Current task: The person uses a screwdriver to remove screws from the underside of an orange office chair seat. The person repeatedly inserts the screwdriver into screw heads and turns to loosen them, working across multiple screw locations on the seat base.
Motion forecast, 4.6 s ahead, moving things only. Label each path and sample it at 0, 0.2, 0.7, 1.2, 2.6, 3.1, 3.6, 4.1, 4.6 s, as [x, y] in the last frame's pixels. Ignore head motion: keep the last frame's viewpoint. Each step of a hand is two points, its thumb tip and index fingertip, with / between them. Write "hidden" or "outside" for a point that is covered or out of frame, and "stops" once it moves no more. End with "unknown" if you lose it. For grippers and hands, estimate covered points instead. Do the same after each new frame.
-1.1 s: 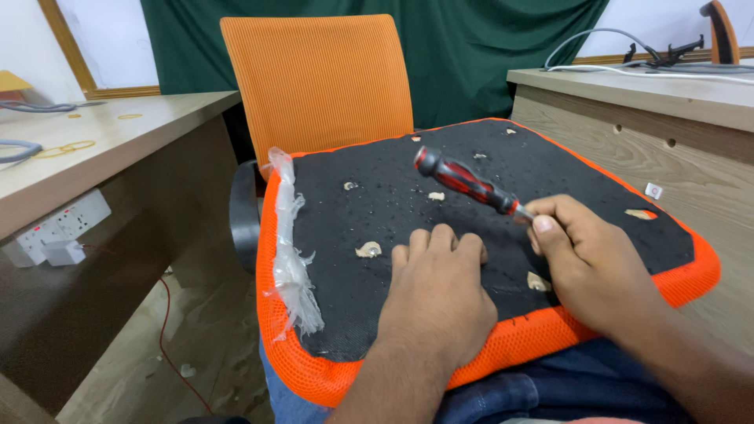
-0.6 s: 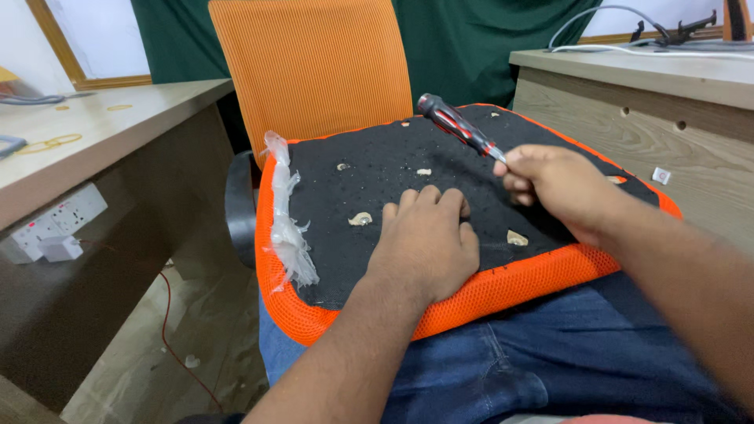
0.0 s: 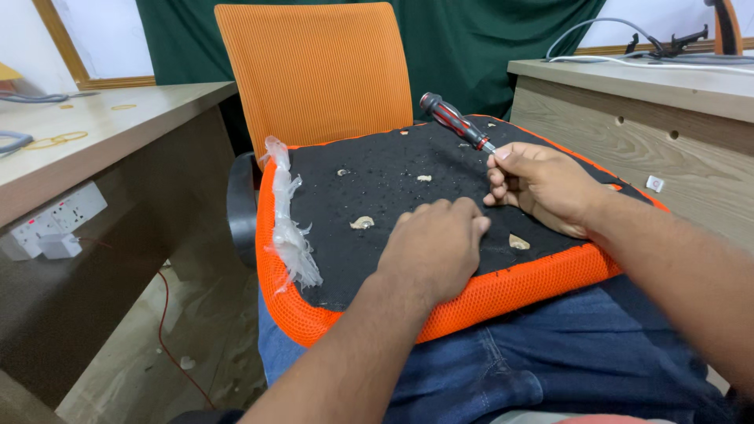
red and black screwdriver: [469, 131] [470, 132] [483, 118] [482, 122] [483, 123] [510, 116] [534, 112] [511, 118] [511, 122]
left hand: [483, 223]/[468, 226] [505, 228]/[488, 236] [496, 237]/[497, 234] [526, 236]/[521, 233] [510, 223]/[506, 228] [521, 248]/[519, 236] [522, 251]/[514, 236] [516, 244]/[510, 238] [523, 252]/[504, 249]
right hand: [500, 150]/[492, 168] [502, 152]/[493, 168] [514, 143]/[504, 154] [512, 150]/[505, 159] [514, 149]/[506, 160] [530, 144]/[524, 151] [522, 146]/[511, 146] [508, 162]/[500, 163] [513, 166]/[502, 169]

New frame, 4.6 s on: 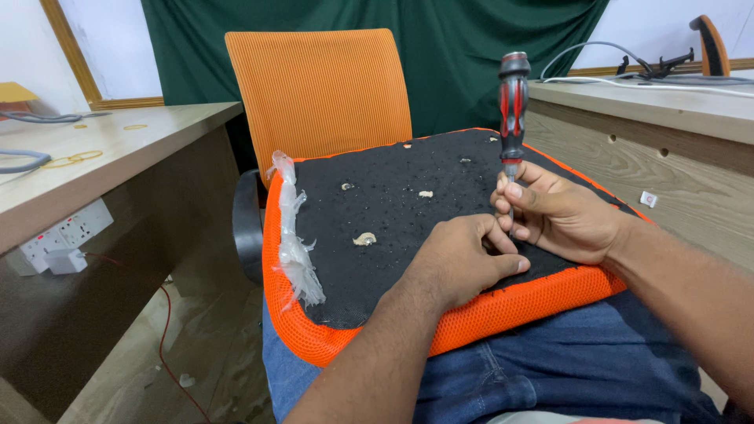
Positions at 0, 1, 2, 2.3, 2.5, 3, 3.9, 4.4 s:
red and black screwdriver: [511, 141] [513, 150] [507, 153] [501, 153] [505, 153] [515, 152] [518, 156] [536, 151]
left hand: [525, 269]/[506, 265] [522, 262]/[485, 251] [522, 267]/[501, 266] [518, 268]/[499, 265] [519, 268]/[496, 262] [519, 269]/[499, 267] [517, 265]/[499, 257] [520, 262]/[500, 257]
right hand: [514, 184]/[504, 186] [506, 202]/[502, 202] [506, 202]/[502, 203] [505, 203]/[493, 204] [514, 196]/[498, 205] [512, 206]/[507, 204] [517, 209]/[507, 205] [523, 201]/[502, 203]

